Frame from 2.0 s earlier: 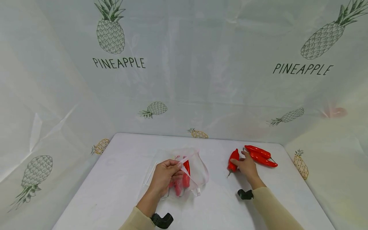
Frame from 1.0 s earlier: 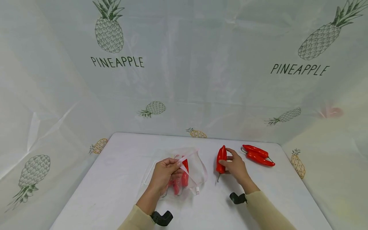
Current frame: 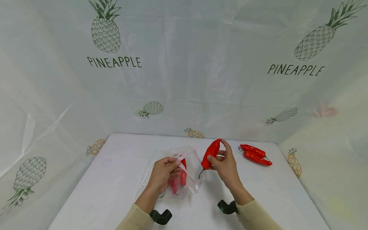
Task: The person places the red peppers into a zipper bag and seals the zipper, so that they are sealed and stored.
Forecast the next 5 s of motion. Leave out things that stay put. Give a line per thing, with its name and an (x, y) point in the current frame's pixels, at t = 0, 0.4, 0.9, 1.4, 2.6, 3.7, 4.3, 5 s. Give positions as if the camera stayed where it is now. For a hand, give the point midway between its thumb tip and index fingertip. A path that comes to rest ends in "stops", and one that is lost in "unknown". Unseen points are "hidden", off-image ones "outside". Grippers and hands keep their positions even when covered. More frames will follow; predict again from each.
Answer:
red pepper: (210, 155) (201, 161) (195, 166) (190, 171) (182, 179) stops
right hand: (216, 150) (204, 157) (197, 162) (193, 166) (192, 166) (216, 157) (231, 151) (253, 152)

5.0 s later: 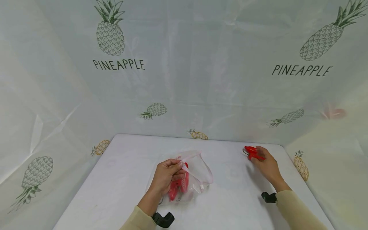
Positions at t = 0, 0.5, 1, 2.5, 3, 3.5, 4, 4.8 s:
red pepper: (257, 158) (258, 158) (255, 164) (237, 167) (233, 168) (226, 169) (220, 175) (211, 185)
right hand: (258, 154) (262, 156) (261, 160) (242, 161) (237, 161) (230, 161) (220, 166) (210, 176)

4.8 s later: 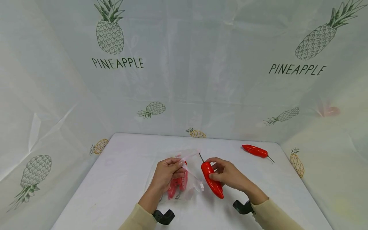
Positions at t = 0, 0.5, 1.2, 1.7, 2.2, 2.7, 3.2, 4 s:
red pepper: (212, 180) (209, 181) (201, 172) (197, 171) (191, 173) stops
left hand: (184, 164) (187, 166) (191, 170) (188, 164) (185, 162) stops
right hand: (208, 173) (205, 174) (200, 164) (198, 165) (198, 168) (202, 165) (212, 158) (236, 148)

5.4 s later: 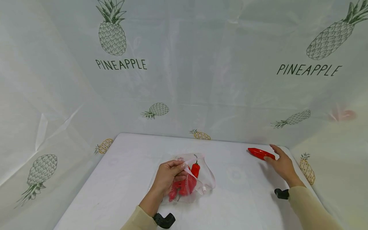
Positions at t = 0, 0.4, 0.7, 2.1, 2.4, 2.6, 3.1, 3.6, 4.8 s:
red pepper: (261, 154) (261, 154) (257, 153) (243, 158) (237, 158) (238, 157) (239, 156) (236, 157) (206, 174)
right hand: (272, 152) (272, 156) (268, 157) (249, 159) (245, 158) (244, 158) (245, 155) (242, 153) (212, 169)

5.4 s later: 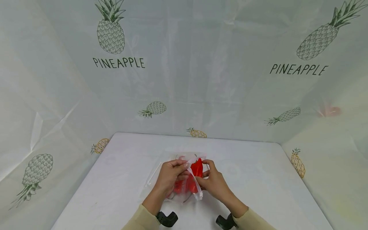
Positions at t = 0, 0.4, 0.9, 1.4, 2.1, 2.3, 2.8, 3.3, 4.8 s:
clear zipper bag: (176, 178) (176, 178) (176, 178) (178, 179) (178, 181) (177, 181) (177, 181) (179, 181) (196, 162)
red pepper: hidden hidden hidden (193, 176) (192, 179) (192, 179) (194, 179) (194, 177) (202, 169)
red pepper: (195, 174) (193, 177) (188, 181) (185, 185) hidden hidden hidden hidden hidden
left hand: (189, 165) (190, 166) (187, 165) (189, 168) (195, 177) (196, 180) (198, 180) (200, 207) (173, 182)
right hand: (199, 173) (196, 174) (195, 174) (210, 163) (205, 163) (206, 163) (208, 160) (211, 157) (232, 177)

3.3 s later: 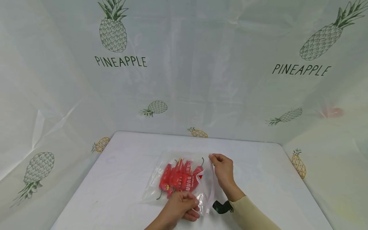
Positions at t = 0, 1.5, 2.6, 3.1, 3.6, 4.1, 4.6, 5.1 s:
clear zipper bag: (181, 180) (198, 162) stops
red pepper: (195, 177) (203, 168) (199, 167) stops
left hand: (201, 207) (174, 182) (170, 181) (170, 183) (170, 184) (172, 186) (171, 184) (171, 183)
right hand: (212, 157) (233, 177) (228, 181) (228, 181) (229, 179) (230, 180) (230, 180) (223, 176)

